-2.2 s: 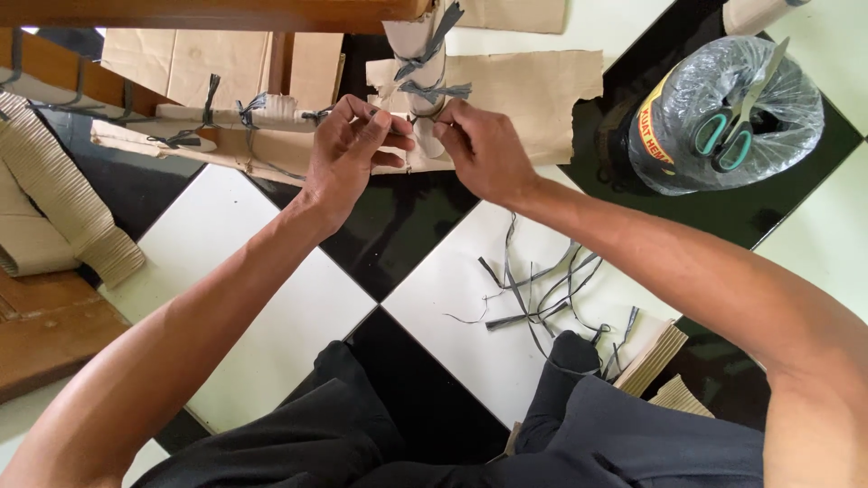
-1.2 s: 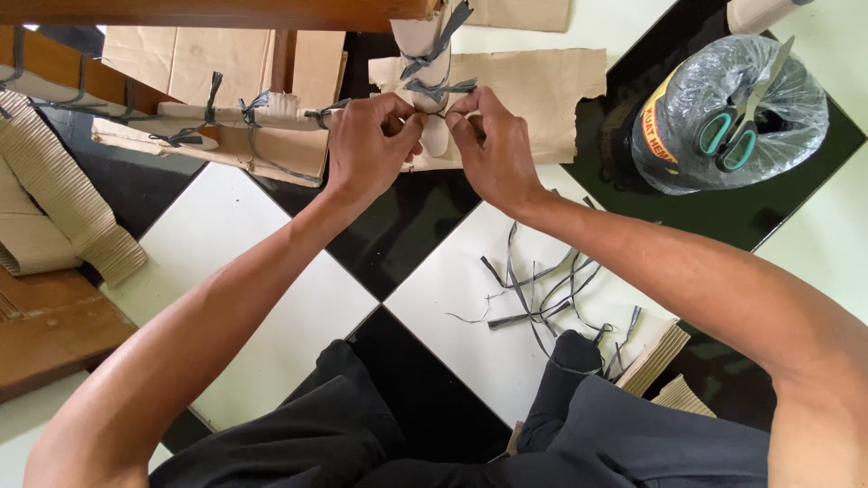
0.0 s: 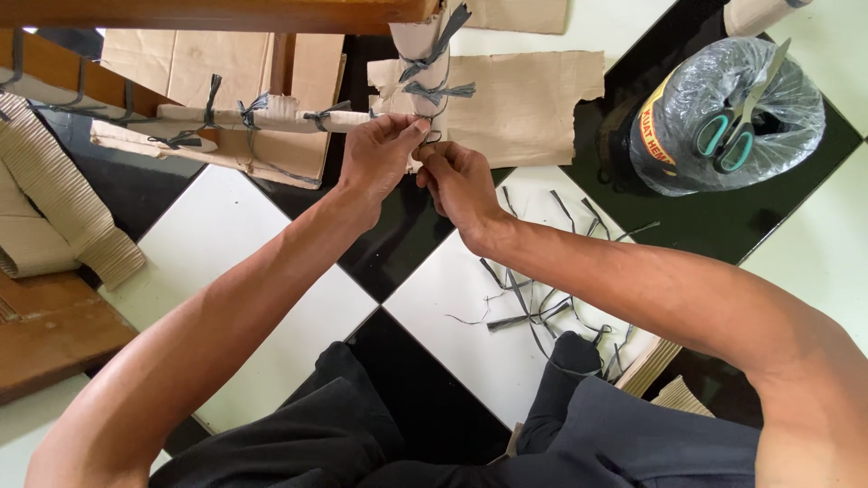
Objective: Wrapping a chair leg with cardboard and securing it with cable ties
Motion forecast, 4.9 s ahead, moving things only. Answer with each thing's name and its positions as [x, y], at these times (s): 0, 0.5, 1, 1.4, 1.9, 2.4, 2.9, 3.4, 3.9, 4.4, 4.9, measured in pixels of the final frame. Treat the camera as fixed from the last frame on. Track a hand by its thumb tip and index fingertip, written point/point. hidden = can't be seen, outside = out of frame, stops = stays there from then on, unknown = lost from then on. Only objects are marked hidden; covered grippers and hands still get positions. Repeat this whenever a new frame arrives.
long dark grey plastic tie strip: [560, 205] [560, 205] [560, 205] [560, 205] [560, 205] [560, 205] [560, 205] [560, 205] [560, 205] [567, 236] [445, 85]
left hand: [428, 121]/[432, 123] [429, 126]/[426, 134] [423, 125]/[428, 134] [416, 130]/[421, 133] [421, 133]/[426, 123] [422, 140]/[416, 137] [419, 136]/[415, 135] [414, 125]/[408, 124] [382, 164]/[390, 159] [379, 159]/[388, 155] [378, 101]/[392, 64]
right hand: [429, 152]/[416, 159] [435, 135]/[423, 146] [444, 129]/[430, 135] [438, 124]/[429, 130] [440, 120]/[429, 131] [447, 122]/[449, 132] [454, 123]/[452, 133] [464, 117]/[454, 130] [534, 199]/[544, 204] [552, 201]/[558, 207] [458, 69]/[444, 67]

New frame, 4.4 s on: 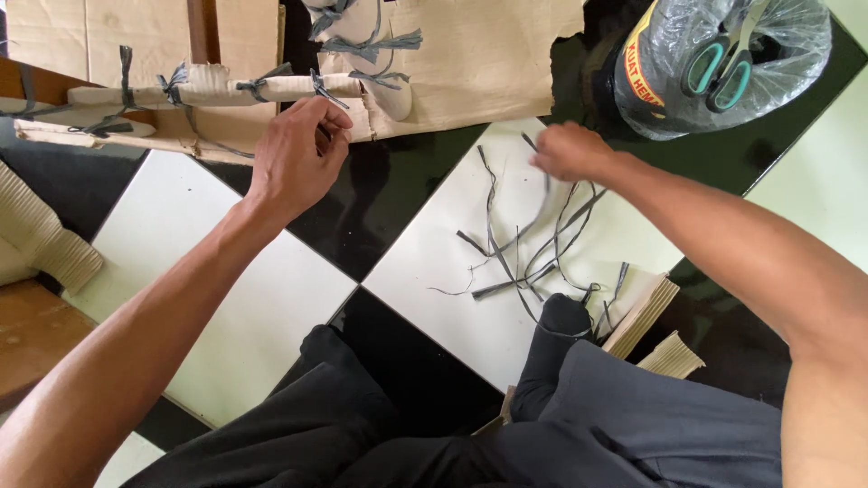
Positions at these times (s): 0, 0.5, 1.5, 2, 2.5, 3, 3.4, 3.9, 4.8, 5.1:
long dark grey plastic tie strip: [545, 199] [383, 34] [396, 72] [361, 101] [358, 95] [355, 108] [367, 109] [373, 100] [376, 105] [380, 87]
left hand: [339, 130]/[348, 125] [331, 64]/[339, 19] [369, 137]/[379, 137] [366, 151]/[372, 151] [387, 157]/[386, 160] [378, 132]/[378, 135] [392, 119]/[390, 107] [394, 119]/[381, 117] [383, 117]/[383, 120] [363, 98]/[360, 102]
right hand: [536, 162]/[544, 168] [418, 21]/[402, 20] [428, 117]/[426, 112] [413, 120]/[408, 116] [385, 107]/[389, 103] [395, 122]/[384, 119] [403, 128]/[403, 125] [400, 115]/[411, 121] [401, 123]/[409, 124] [429, 90]/[440, 96]

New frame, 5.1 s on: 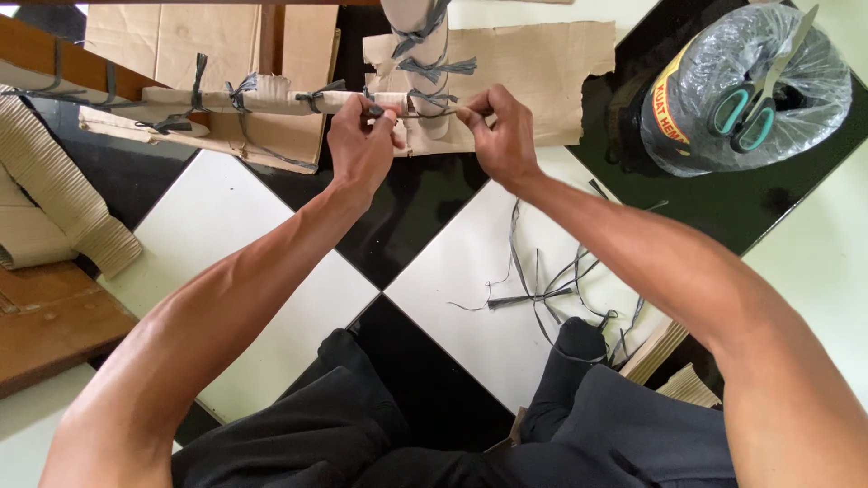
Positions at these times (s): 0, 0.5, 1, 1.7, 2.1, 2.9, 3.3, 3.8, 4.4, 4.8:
left hand: [391, 115]/[388, 118] [390, 107]/[383, 106] [389, 112]/[380, 111] [403, 123]/[408, 111] [423, 120]/[426, 121] [428, 127]/[425, 126] [427, 130]/[425, 131] [419, 134]/[423, 141] stops
right hand: [455, 110]/[466, 116] [457, 115]/[469, 120] [427, 117]/[448, 104] [447, 117]/[447, 122] [444, 116]/[441, 128] [432, 134]/[441, 120] [435, 125]/[432, 126] [423, 120]/[428, 121] [425, 124]/[423, 125] [425, 124]/[417, 120]

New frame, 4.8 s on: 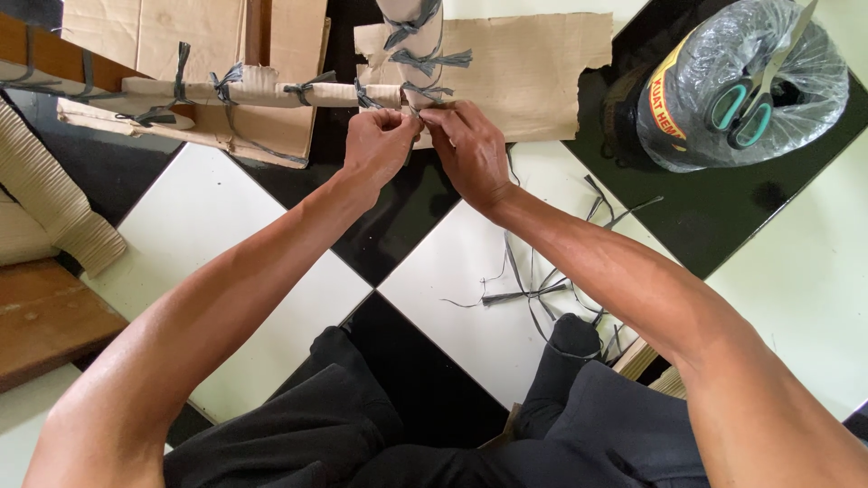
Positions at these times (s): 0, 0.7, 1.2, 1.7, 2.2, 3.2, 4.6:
long dark grey plastic tie strip: [416, 114] [417, 116] [425, 112] [429, 108] [436, 118] [432, 122] [419, 117]
left hand: [415, 124]/[421, 134] [414, 122]/[417, 122] [408, 122]/[411, 116] [416, 122]/[416, 118] [415, 125]/[420, 119] [416, 124]/[415, 118] [406, 126]/[410, 122]

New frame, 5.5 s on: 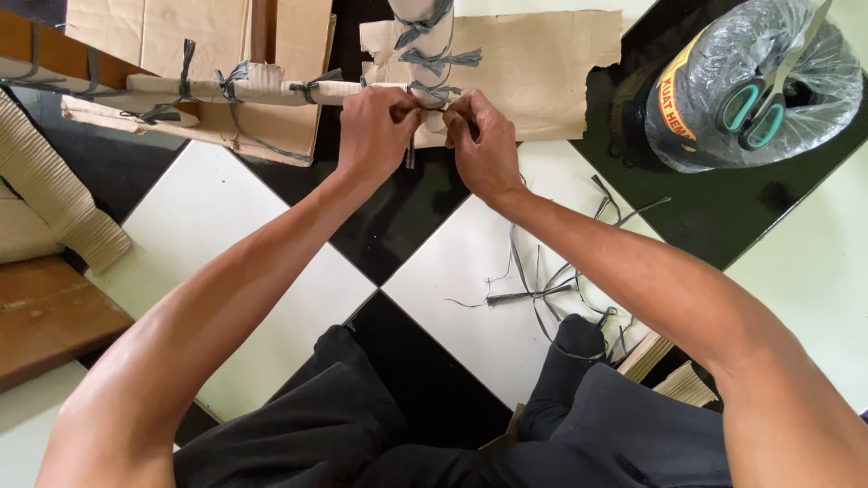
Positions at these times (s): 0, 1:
right hand: [448, 115]/[449, 126] [436, 123]/[429, 133]

